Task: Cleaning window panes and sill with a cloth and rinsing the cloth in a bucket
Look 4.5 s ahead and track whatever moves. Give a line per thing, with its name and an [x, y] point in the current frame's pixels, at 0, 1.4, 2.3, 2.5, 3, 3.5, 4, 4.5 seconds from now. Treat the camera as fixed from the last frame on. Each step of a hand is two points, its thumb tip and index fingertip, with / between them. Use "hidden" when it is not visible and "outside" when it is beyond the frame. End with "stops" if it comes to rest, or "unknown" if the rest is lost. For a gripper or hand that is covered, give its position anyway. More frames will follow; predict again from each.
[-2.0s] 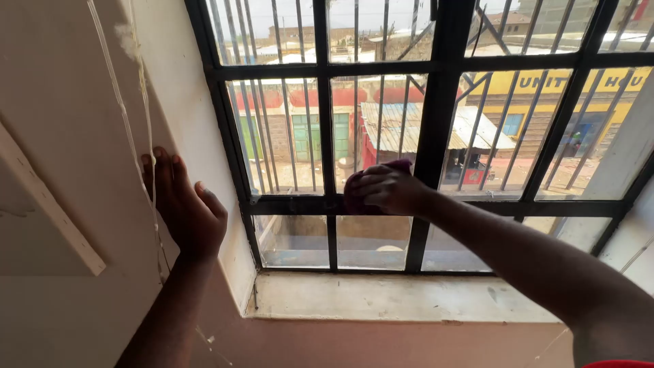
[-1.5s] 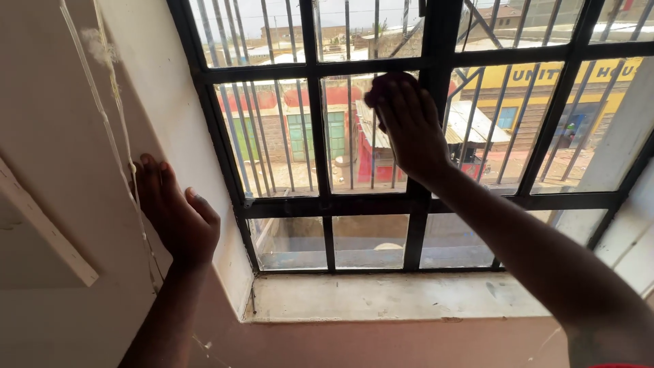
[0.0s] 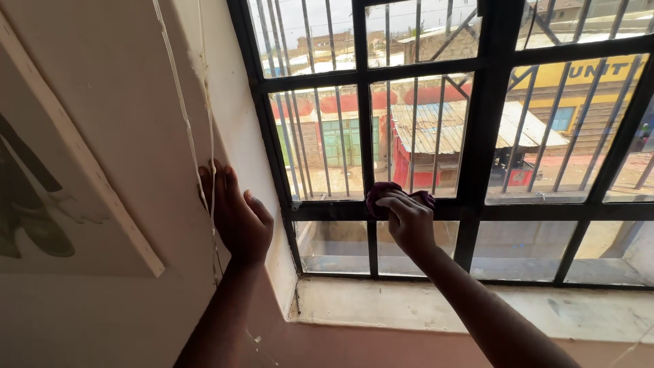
purple cleaning cloth: [396, 199] [406, 109] [406, 158] [455, 132] [409, 161] [394, 164] [446, 111] [410, 111]
right hand: [390, 202]/[375, 202] [376, 127]/[381, 104] [380, 175]/[377, 147] [408, 158]/[406, 129] [392, 165]/[396, 133] [359, 189]/[367, 153] [408, 115]/[432, 84] [380, 127]/[375, 91]

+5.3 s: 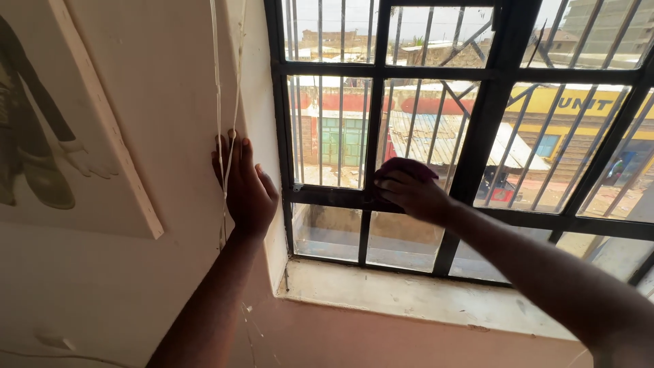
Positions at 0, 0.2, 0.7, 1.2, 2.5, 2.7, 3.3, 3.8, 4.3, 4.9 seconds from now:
purple cleaning cloth: [404, 179] [402, 153] [419, 135] [436, 133] [432, 193] [406, 191] [376, 189] [353, 89] [355, 101] [295, 132]
right hand: [397, 195]/[378, 192] [400, 175]/[379, 162] [392, 160]/[386, 144] [422, 148]/[413, 144] [422, 200]/[411, 193] [397, 198]/[386, 192] [388, 179]/[390, 168] [352, 115]/[344, 99] [339, 121]/[345, 100] [303, 153]/[286, 138]

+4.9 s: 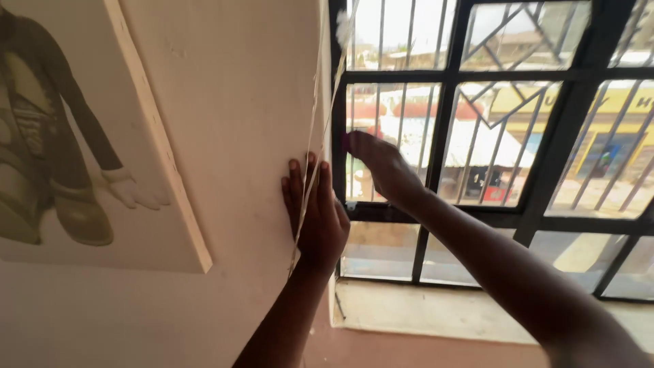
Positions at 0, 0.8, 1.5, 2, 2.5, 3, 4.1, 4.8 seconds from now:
purple cleaning cloth: [354, 143] [400, 146] [371, 198] [411, 118] [402, 107] [399, 182] [356, 160] [377, 217]
right hand: [362, 165]/[344, 151] [407, 167]/[394, 150] [374, 212]/[359, 209] [389, 146]/[402, 121] [389, 135]/[383, 108] [388, 198]/[392, 179] [372, 180]/[351, 168] [389, 210]/[367, 200]

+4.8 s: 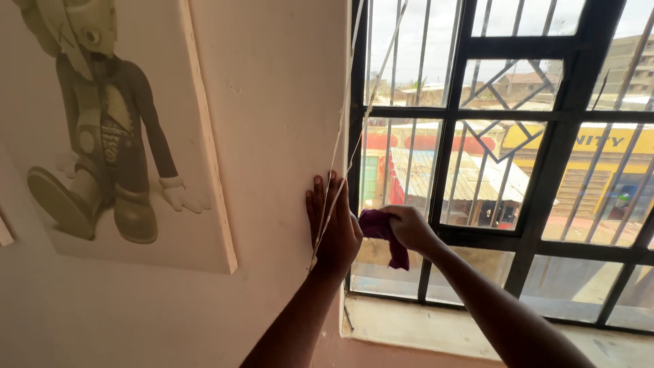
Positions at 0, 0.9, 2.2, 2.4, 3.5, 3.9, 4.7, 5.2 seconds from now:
purple cleaning cloth: [383, 231] [411, 314] [425, 148] [416, 148] [377, 176] [403, 140] [404, 190] [367, 188]
right hand: [394, 225]/[374, 216] [414, 325]/[417, 296] [418, 164]/[424, 157] [417, 161]/[419, 154] [387, 184]/[370, 183] [409, 142]/[397, 147] [402, 204]/[403, 195] [365, 203]/[369, 193]

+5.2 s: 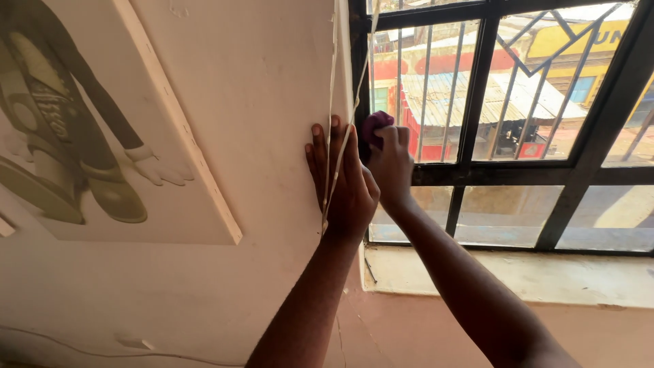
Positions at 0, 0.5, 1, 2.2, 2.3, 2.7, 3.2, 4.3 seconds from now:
purple cleaning cloth: [378, 129] [405, 109] [458, 67] [383, 158] [383, 160] [380, 107] [402, 60] [415, 131]
right hand: [377, 148]/[381, 135] [414, 114]/[428, 108] [453, 90]/[460, 63] [395, 166]/[383, 165] [395, 162]/[381, 163] [393, 112]/[380, 116] [415, 70]/[394, 58] [412, 148]/[415, 136]

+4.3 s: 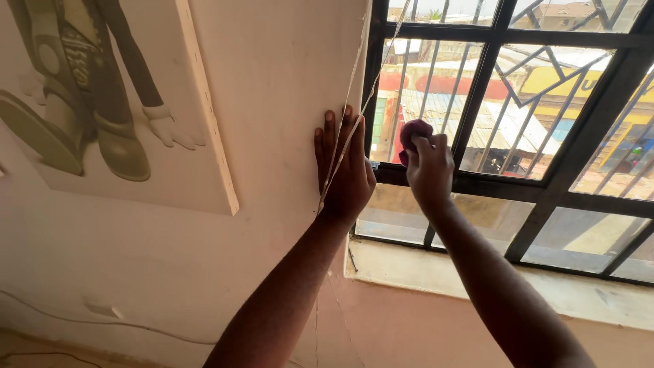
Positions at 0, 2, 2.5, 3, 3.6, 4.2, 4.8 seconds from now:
purple cleaning cloth: [414, 138] hidden hidden outside outside [646, 237] [597, 240]
left hand: [355, 148]/[359, 115] [367, 151]/[369, 119] [374, 153]/[371, 107] [372, 155]/[377, 116] [375, 170]/[383, 136] [374, 173]/[378, 140] [357, 174]/[356, 143]

